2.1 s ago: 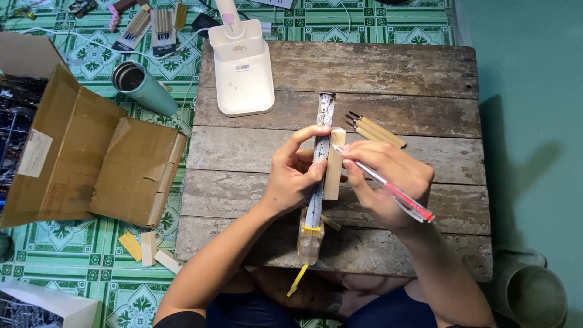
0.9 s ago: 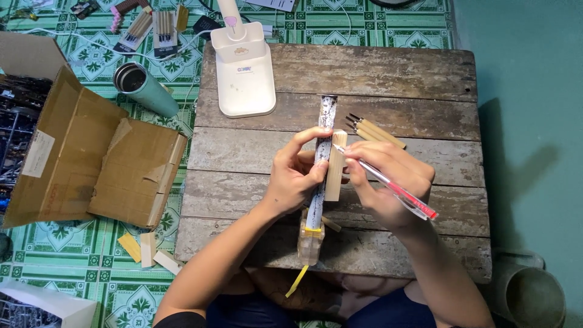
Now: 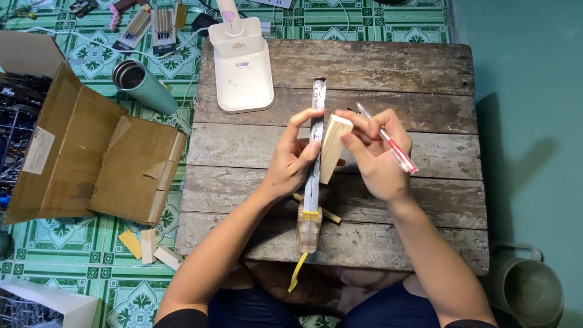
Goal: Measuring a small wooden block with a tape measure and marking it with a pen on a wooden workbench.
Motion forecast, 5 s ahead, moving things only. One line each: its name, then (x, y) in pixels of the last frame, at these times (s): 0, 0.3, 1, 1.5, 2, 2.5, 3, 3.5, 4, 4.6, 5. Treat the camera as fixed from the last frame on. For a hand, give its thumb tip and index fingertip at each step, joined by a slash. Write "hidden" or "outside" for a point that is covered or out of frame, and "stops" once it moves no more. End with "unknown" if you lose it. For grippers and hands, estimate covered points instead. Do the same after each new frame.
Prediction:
tape measure with yellow strap: (309, 222) (309, 217) (311, 194) (311, 195) (311, 195) (311, 195) (312, 193) (323, 205) (332, 194) stops
small wooden block: (334, 149) (353, 141) (348, 145) (338, 140) (310, 121) (289, 111) (286, 108) (304, 117) (336, 102) (331, 121) (333, 122)
red and white pen: (388, 139) (410, 129) (399, 129) (387, 128) (374, 124) (356, 148) (346, 138) hidden hidden hidden hidden
left hand: (321, 135)/(325, 101) (313, 133)/(313, 101) (322, 139)/(330, 127) (331, 156)/(328, 103) (317, 155)/(298, 82) (302, 144)/(276, 79) (299, 133)/(274, 80) (317, 138)/(296, 81) (341, 119)/(321, 57) (345, 143)/(324, 84) (343, 150)/(325, 88)
right hand: (344, 131)/(373, 135) (372, 118)/(395, 125) (366, 123)/(386, 124) (349, 118)/(371, 121) (352, 120)/(358, 117) (372, 155)/(350, 142) (311, 154)/(313, 139) (321, 157)/(316, 135) (348, 144)/(352, 118) (347, 143)/(358, 114) (343, 146)/(357, 117)

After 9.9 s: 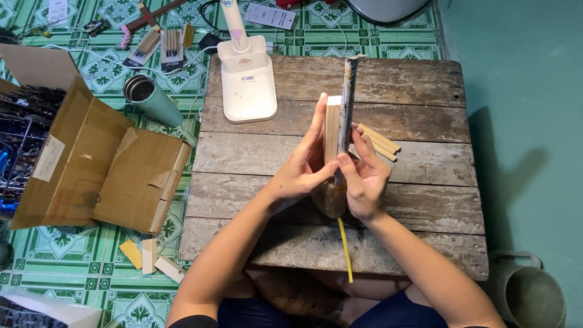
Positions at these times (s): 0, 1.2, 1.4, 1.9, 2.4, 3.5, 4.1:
left hand: (342, 163)/(325, 99) (342, 162)/(325, 100) (342, 163)/(325, 101) (341, 163)/(326, 99) (351, 164)/(328, 98) (343, 150)/(324, 100) (344, 153)/(326, 102)
right hand: (342, 157)/(358, 128) (338, 155)/(356, 126) (340, 155)/(357, 127) (341, 156)/(358, 128) (340, 158)/(358, 127) (350, 131)/(354, 79) (337, 128)/(327, 97)

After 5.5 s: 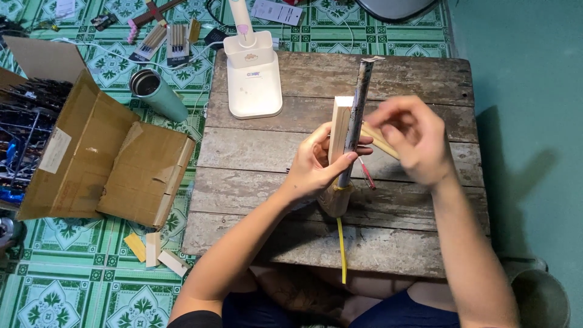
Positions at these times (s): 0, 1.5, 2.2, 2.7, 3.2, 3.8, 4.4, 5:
red and white pen: (365, 170) (425, 165) (406, 161) (401, 164) (390, 168) (387, 169) (386, 171) (383, 177)
right hand: (378, 124)/(376, 104) (383, 141)/(389, 141) (364, 132)/(368, 132) (363, 134)/(367, 132) (357, 138)/(363, 134) (355, 136)/(359, 135) (352, 139)/(357, 141) (352, 144)/(356, 146)

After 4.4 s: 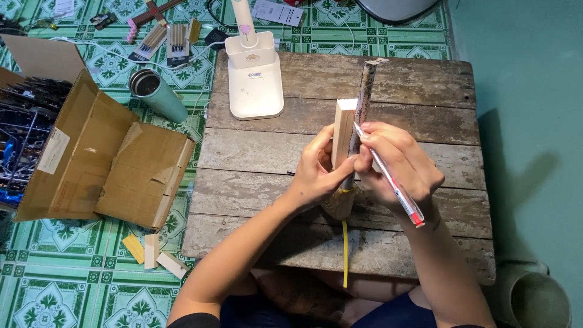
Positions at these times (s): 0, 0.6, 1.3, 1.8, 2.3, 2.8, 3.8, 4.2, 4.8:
red and white pen: (389, 174) (386, 180) (384, 188) (385, 193) (386, 196) (389, 194) (388, 188) (388, 186) (395, 187)
left hand: (355, 160)/(348, 124) (357, 157)/(350, 121) (357, 158)/(351, 120) (363, 157)/(358, 117) (360, 158)/(355, 118) (361, 158)/(356, 119) (360, 158)/(355, 119) (356, 157)/(348, 118) (357, 158)/(351, 122)
right hand: (356, 142)/(360, 144) (355, 147)/(359, 149) (355, 155)/(357, 159) (354, 161)/(359, 166) (354, 165)/(357, 171) (356, 165)/(357, 171) (357, 157)/(357, 162) (357, 154)/(357, 158) (357, 156)/(359, 163)

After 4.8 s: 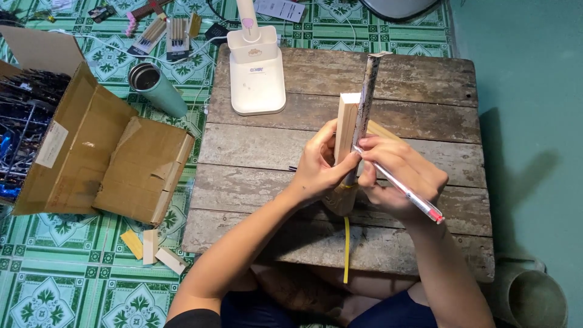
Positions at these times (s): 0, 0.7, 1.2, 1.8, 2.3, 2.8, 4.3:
tape measure with yellow strap: (341, 198) (340, 198) (341, 198) (340, 197) (341, 194) (346, 188) (341, 182)
small wooden block: (346, 128) (345, 128) (346, 128) (344, 127) (343, 126) (342, 122) (278, 94)
red and white pen: (398, 184) (396, 179) (403, 161) (401, 157) (420, 137) (435, 135) (381, 137)
left hand: (358, 156)/(353, 119) (359, 153)/(352, 116) (359, 155)/(352, 118) (358, 153)/(350, 115) (364, 153)/(359, 114) (359, 149)/(351, 104) (281, 97)/(267, 74)
right hand: (361, 153)/(362, 160) (362, 148)/(362, 155) (363, 130)/(365, 134) (360, 128)/(361, 129) (368, 128)/(391, 118) (384, 121)/(407, 121) (353, 129)/(362, 129)

